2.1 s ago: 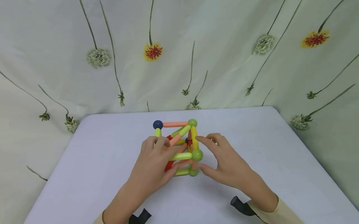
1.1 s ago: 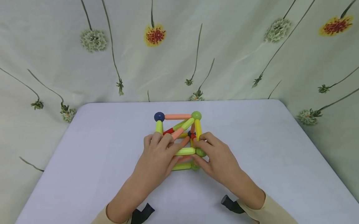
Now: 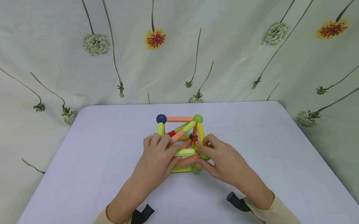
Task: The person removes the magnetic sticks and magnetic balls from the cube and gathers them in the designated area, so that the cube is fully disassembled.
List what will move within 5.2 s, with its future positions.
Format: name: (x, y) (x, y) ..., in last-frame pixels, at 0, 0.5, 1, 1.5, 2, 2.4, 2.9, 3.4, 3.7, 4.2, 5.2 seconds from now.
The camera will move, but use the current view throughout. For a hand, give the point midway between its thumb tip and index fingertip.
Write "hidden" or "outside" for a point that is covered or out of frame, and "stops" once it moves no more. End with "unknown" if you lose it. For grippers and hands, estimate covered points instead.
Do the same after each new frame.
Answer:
green magnetic ball: (205, 156) (205, 157) (205, 157) (205, 158) (207, 160) (211, 160) (224, 156) (233, 135) (232, 131) (226, 129) (220, 122)
long pink magnetic stick: (188, 161) (189, 160) (189, 160) (189, 161) (189, 160) (192, 160) (203, 167) (226, 154) (234, 149) (236, 147) (235, 137)
right hand: (189, 159) (191, 160) (190, 160) (190, 161) (192, 162) (196, 161) (208, 160) (216, 136) (218, 127) (216, 129) (212, 121)

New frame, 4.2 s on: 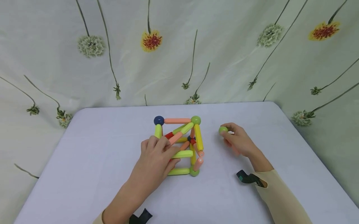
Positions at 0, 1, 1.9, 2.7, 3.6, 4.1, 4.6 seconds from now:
green magnetic ball: (223, 130) (217, 123) stops
long pink magnetic stick: (234, 147) (232, 138) (235, 138) (228, 152) (225, 161) stops
right hand: (213, 130) (209, 123) (213, 123) (217, 142) (214, 146) (197, 127) (191, 129)

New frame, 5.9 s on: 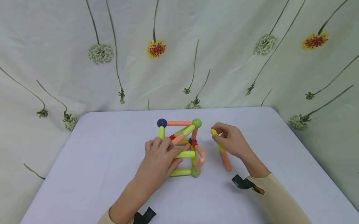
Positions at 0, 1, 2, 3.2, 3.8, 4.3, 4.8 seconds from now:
long yellow magnetic stick: (218, 141) (230, 157) hidden (229, 156) stops
long pink magnetic stick: (200, 151) (200, 151) (204, 154) (235, 156) stops
long pink magnetic stick: (200, 164) (200, 164) (200, 164) (200, 164) (200, 164) (207, 170) (208, 177)
right hand: (205, 133) (222, 147) (190, 147) (224, 147) (210, 149) (200, 171) (199, 177)

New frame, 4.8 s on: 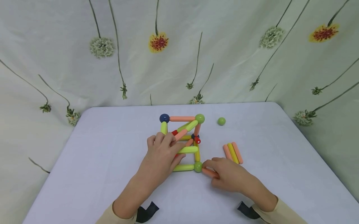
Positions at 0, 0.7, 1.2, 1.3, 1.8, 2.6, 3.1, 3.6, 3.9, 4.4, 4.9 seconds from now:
long pink magnetic stick: (211, 174) (233, 147) (241, 151) stops
long lime magnetic stick: (187, 149) (187, 149) (187, 149) (187, 149) (187, 149) (178, 173) (222, 146) (246, 145) (245, 147) (247, 155) (246, 152)
left hand: (179, 152) (179, 153) (180, 155) (180, 155) (180, 155) (163, 164) stops
right hand: (202, 173) (223, 145) (233, 146) (233, 144) (190, 151) (177, 172) (215, 149) (240, 146) (240, 151) (234, 145) (192, 141)

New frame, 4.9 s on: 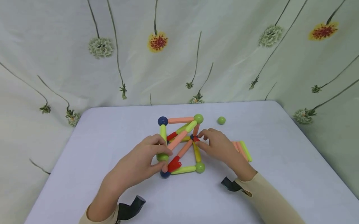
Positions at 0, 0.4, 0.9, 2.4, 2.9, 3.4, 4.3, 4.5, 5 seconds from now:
short red magnetic stick: (197, 139) (201, 142) (214, 137) (235, 173) (238, 178) stops
short red magnetic stick: (176, 167) (176, 167) (176, 167) (176, 167) (174, 168) (173, 180) (191, 189) (207, 181) (252, 172)
right hand: (192, 141) (194, 143) (207, 138) (222, 172) (169, 168) (169, 183) (187, 192) (203, 184) (244, 175)

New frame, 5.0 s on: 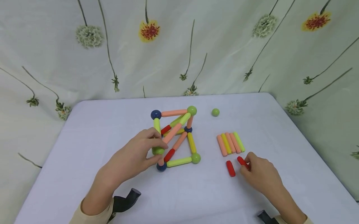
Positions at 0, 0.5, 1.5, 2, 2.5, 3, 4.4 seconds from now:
short red magnetic stick: (243, 162) (235, 165) (239, 167) stops
long pink magnetic stick: (173, 133) (173, 133) (173, 133) (174, 135) (175, 130) (193, 127) hidden
right hand: (236, 166) (231, 170) (173, 148) (154, 146) (163, 144) (189, 132) (225, 132)

